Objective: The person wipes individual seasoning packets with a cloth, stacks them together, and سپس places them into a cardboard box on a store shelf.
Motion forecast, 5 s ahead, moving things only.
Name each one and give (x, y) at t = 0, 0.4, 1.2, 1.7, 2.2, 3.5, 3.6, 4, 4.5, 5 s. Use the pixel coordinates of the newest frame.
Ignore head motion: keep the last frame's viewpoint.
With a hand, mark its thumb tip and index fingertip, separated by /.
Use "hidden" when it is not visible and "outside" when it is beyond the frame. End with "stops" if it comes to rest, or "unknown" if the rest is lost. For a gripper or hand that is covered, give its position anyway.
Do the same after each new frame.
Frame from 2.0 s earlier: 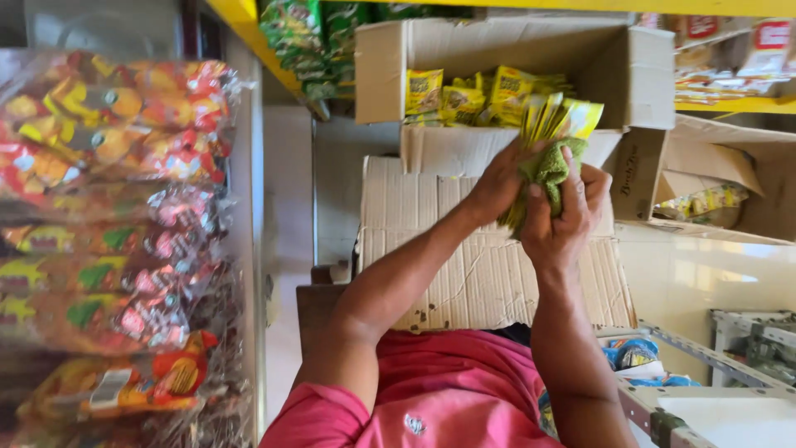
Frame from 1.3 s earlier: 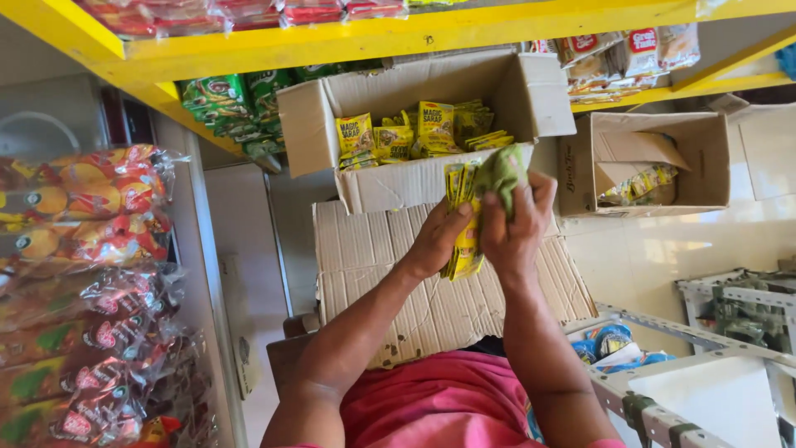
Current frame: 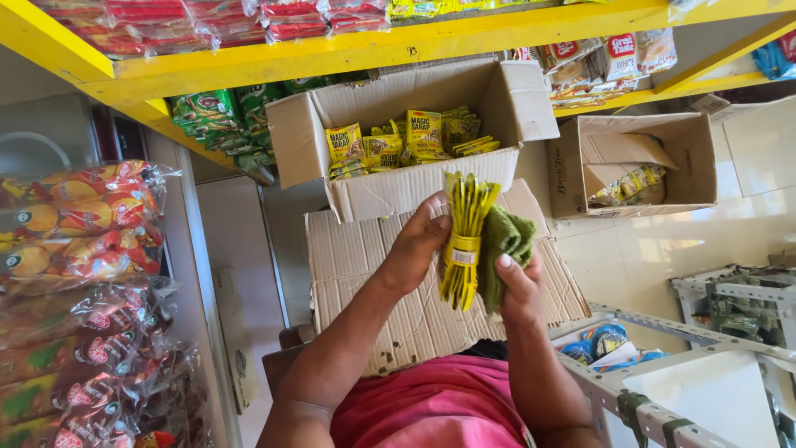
bundle of yellow seasoning packets: (464, 243) (443, 229) (453, 251) (446, 235) (447, 240) (447, 212) (446, 213) (460, 242) (462, 250) (460, 252)
green cloth: (504, 246) (453, 257) (484, 185) (461, 254) (484, 226) (468, 259) (463, 266) (510, 240) (518, 213) (484, 222)
left hand: (445, 218)/(449, 194) (427, 210)/(449, 213) (454, 244)/(466, 239) (430, 219)/(465, 228) (430, 222)/(458, 227) (435, 203)/(465, 205) (435, 206)/(463, 206) (453, 245)/(470, 228) (452, 225)/(479, 230) (454, 227)/(472, 226)
right hand: (496, 254)/(502, 231) (442, 285)/(454, 249) (473, 197)/(483, 190) (449, 282)/(460, 245) (472, 238)/(478, 227) (464, 271)/(462, 250) (459, 280)/(456, 258) (499, 256)/(506, 226) (509, 220)/(518, 208) (480, 232)/(487, 222)

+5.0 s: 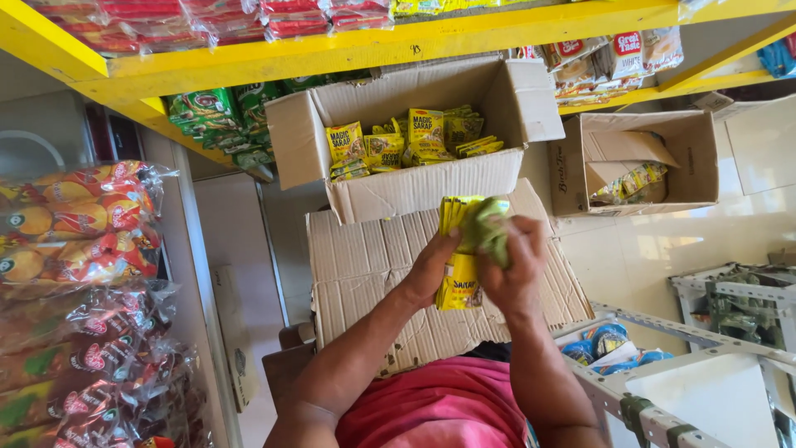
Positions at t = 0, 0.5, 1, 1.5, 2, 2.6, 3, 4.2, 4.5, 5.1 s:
bundle of yellow seasoning packets: (460, 258) (455, 248) (453, 251) (455, 249) (463, 245) (457, 236) (458, 250) (451, 257) stops
green cloth: (485, 228) (515, 241) (486, 253) (498, 248) (510, 264) (473, 269) (495, 256) (469, 277) (474, 264) (477, 272)
left hand: (454, 232)/(472, 230) (440, 219)/(466, 226) (443, 229)/(457, 229) (446, 223)/(462, 222) (438, 216)/(458, 209) (463, 226)/(448, 212) (452, 223)/(451, 223) (441, 224)/(469, 230) (453, 225)/(463, 235) (432, 226)/(459, 228)
right hand: (481, 238)/(488, 227) (506, 247)/(514, 234) (484, 263)/(488, 252) (494, 257)/(497, 260) (520, 258)/(517, 255) (466, 281)/(482, 254) (482, 258)/(479, 245) (457, 284)/(463, 270) (464, 275)/(476, 266) (466, 283)/(468, 266)

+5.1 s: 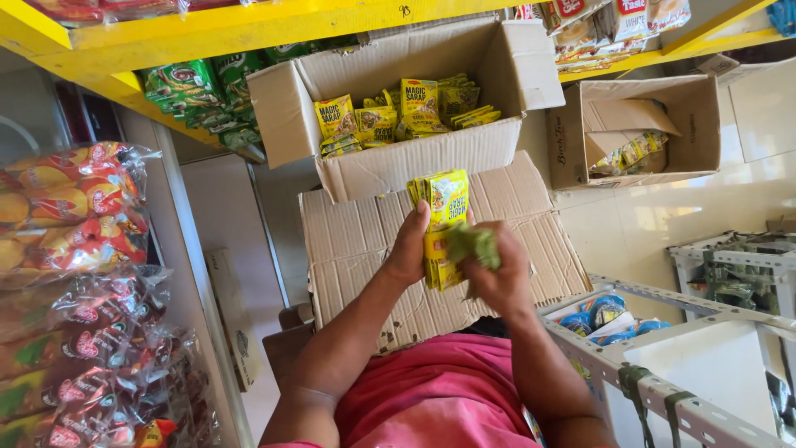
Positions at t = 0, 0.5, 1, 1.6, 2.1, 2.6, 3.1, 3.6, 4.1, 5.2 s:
bundle of yellow seasoning packets: (443, 230) (457, 262) (462, 243) (463, 245) (445, 248) (433, 241) (432, 241) (415, 241) (412, 254) (416, 255)
green cloth: (473, 246) (499, 220) (541, 220) (531, 227) (530, 214) (521, 229) (504, 229) (430, 244) (432, 259) (435, 260)
left hand: (426, 200)/(454, 202) (459, 246)/(479, 245) (477, 271)/(470, 208) (480, 265)/(461, 211) (445, 225)/(463, 221) (419, 205)/(451, 215) (420, 210)/(445, 217) (405, 215)/(424, 221) (399, 221)/(430, 232) (406, 217)/(433, 226)
right hand: (462, 258)/(464, 240) (470, 246)/(482, 198) (531, 221)/(536, 205) (504, 238)/(524, 207) (527, 216)/(539, 207) (557, 204)/(514, 189) (551, 208)/(509, 194) (426, 281)/(432, 234) (516, 233)/(538, 211) (472, 237)/(477, 224)

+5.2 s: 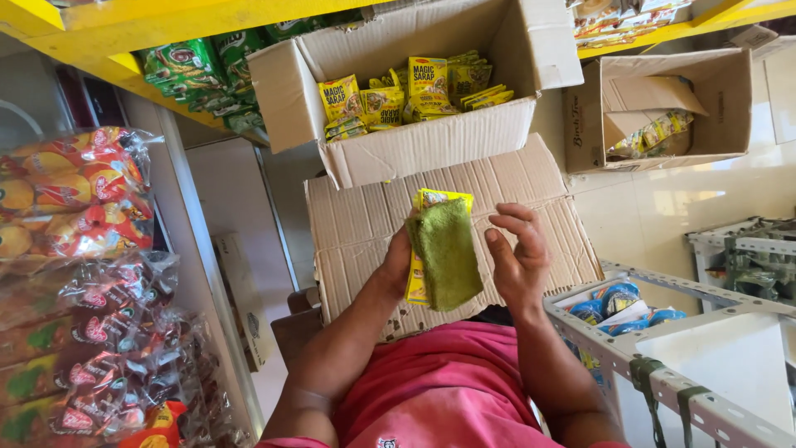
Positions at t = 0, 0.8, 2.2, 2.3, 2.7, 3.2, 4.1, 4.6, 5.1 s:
bundle of yellow seasoning packets: (425, 249) (435, 250) (444, 257) (441, 251) (448, 255) (439, 240) (442, 244) (450, 244) (454, 242)
green cloth: (445, 254) (461, 253) (463, 220) (461, 223) (468, 215) (454, 224) (483, 219) (483, 242) (485, 238)
left hand: (416, 210)/(443, 220) (437, 214)/(462, 226) (444, 227)/(458, 235) (436, 223)/(449, 228) (456, 226)/(462, 230) (441, 207)/(456, 217) (420, 220)/(451, 219) (444, 224)/(436, 204) (450, 218)/(435, 199)
right hand: (484, 233)/(489, 219) (523, 202)/(561, 169) (457, 227)/(471, 182) (453, 242)/(472, 195) (464, 228)/(477, 187) (449, 245)/(463, 203) (503, 196)/(480, 191) (489, 220)/(479, 199) (497, 219)/(496, 198)

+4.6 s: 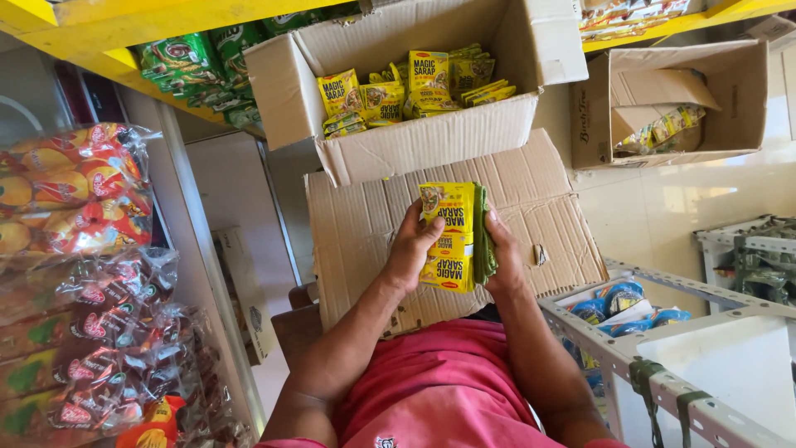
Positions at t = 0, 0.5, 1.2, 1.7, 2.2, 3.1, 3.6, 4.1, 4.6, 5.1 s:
green cloth: (483, 235) (485, 231) (459, 194) (462, 189) (445, 199) (481, 215) (473, 238) (474, 213) (489, 186) (491, 222)
left hand: (443, 217)/(436, 197) (448, 210)/(434, 192) (442, 221)/(452, 212) (445, 219)/(459, 222) (433, 217)/(441, 222) (417, 212)/(446, 215) (446, 213)/(443, 203) (454, 224)/(444, 211) (460, 233)/(461, 219) (454, 221)/(445, 199)
right hand: (488, 213)/(479, 193) (496, 212)/(496, 191) (457, 210)/(465, 174) (458, 206)/(469, 168) (448, 212)/(451, 174) (495, 194)/(496, 177) (472, 235)/(473, 208) (470, 216)/(478, 185) (499, 166)/(498, 147) (495, 215)/(497, 195)

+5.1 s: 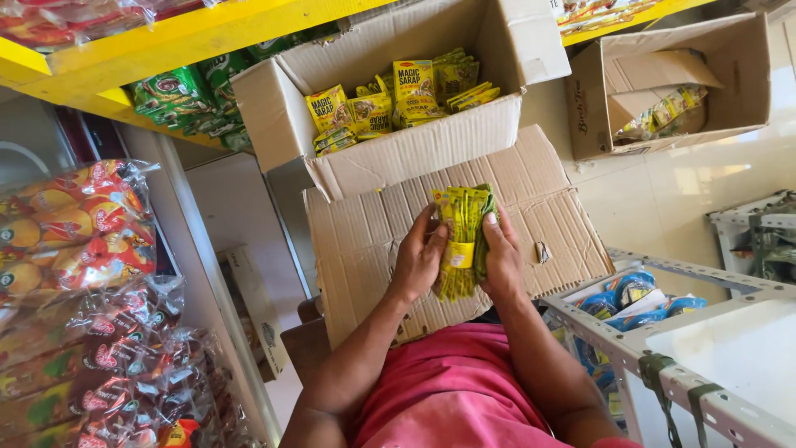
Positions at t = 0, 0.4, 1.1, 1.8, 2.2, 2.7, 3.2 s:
bundle of yellow seasoning packets: (459, 244) (440, 236) (433, 226) (441, 239) (445, 235) (441, 233) (449, 250)
green cloth: (488, 224) (454, 232) (440, 248) (455, 207) (483, 220) (457, 219) (474, 203)
left hand: (448, 226)/(440, 204) (434, 220)/(449, 221) (419, 213)/(437, 210) (444, 225)/(455, 217) (421, 216)/(454, 216) (431, 221)/(439, 218) (451, 239)/(454, 234)
right hand: (491, 217)/(492, 197) (459, 252)/(461, 219) (439, 269)/(436, 238) (445, 231)/(444, 198) (490, 197)/(496, 184) (458, 238)/(458, 211) (466, 217)/(468, 188)

